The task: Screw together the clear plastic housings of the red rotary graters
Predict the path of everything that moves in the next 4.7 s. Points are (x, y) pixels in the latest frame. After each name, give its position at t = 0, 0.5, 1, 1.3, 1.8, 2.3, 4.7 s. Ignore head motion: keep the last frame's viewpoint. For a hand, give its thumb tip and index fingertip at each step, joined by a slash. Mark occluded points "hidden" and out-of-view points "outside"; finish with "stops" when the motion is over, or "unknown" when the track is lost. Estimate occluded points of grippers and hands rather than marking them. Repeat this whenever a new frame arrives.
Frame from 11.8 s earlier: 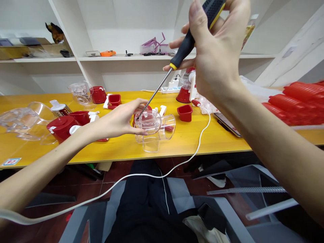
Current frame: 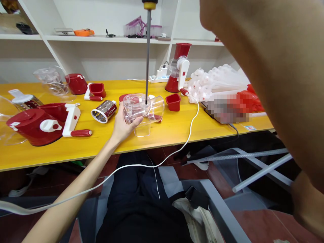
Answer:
black and yellow screwdriver: hidden hidden hidden (190, 63) (186, 64) (189, 62) (280, 73)
clear plastic grater housing: (142, 113) (142, 112) (140, 111) (141, 111) (141, 110) (141, 111) (135, 111)
left hand: (144, 119)/(135, 103) (144, 118)/(135, 102) (143, 118)/(133, 104) (142, 118)/(133, 104) (142, 118)/(133, 104) (142, 118)/(134, 105) (166, 95)/(165, 96)

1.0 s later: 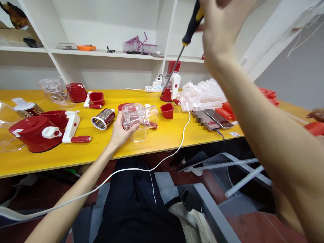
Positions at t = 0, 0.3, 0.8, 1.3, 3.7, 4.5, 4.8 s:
black and yellow screwdriver: hidden (180, 80) (177, 81) (179, 80) (245, 92) (231, 95) (222, 96)
left hand: (141, 125)/(132, 113) (140, 125)/(132, 113) (140, 125)/(132, 113) (140, 125)/(132, 113) (161, 105)/(160, 105) (165, 98)/(163, 99) (155, 75)/(149, 74)

